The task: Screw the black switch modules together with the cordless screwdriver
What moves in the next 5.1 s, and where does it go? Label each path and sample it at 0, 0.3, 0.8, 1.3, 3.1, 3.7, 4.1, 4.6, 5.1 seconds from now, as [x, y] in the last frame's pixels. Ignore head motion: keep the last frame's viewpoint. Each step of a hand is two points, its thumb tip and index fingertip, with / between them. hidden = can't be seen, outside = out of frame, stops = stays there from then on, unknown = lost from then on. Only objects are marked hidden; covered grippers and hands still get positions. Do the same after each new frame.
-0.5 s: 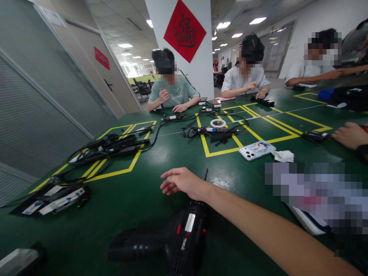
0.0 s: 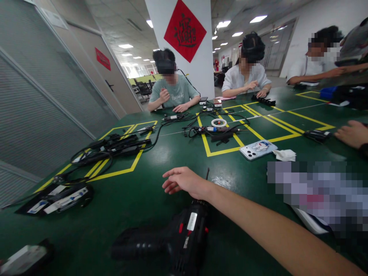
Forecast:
black cordless screwdriver: [178, 238] [178, 238] [178, 238] [178, 238] hidden hidden [89, 251] [111, 239] [119, 235]
black switch module with white labels: [116, 203] [143, 186] [171, 169] [182, 162] [184, 165] [184, 164] [187, 161] stops
right hand: [169, 181]/[163, 178] [169, 180]/[162, 177] [186, 155]/[180, 155] [188, 156]/[184, 156] [185, 160]/[187, 152] [183, 167]/[183, 156] [185, 163]/[186, 153] stops

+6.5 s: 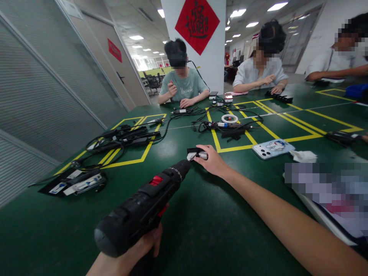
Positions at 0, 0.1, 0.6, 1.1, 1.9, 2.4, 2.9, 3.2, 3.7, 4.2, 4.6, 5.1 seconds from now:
black cordless screwdriver: [146, 208] [146, 208] [148, 205] [149, 203] [160, 192] [153, 193] stops
left hand: [163, 224]/[166, 205] [163, 223]/[166, 204] [165, 223]/[165, 200] [167, 221]/[167, 196] [177, 213]/[181, 191] [165, 208]/[175, 191] [165, 209]/[177, 191] [165, 207]/[176, 193] [165, 207]/[176, 198] [164, 207]/[176, 195] [165, 208]/[174, 195] [165, 208]/[172, 197]

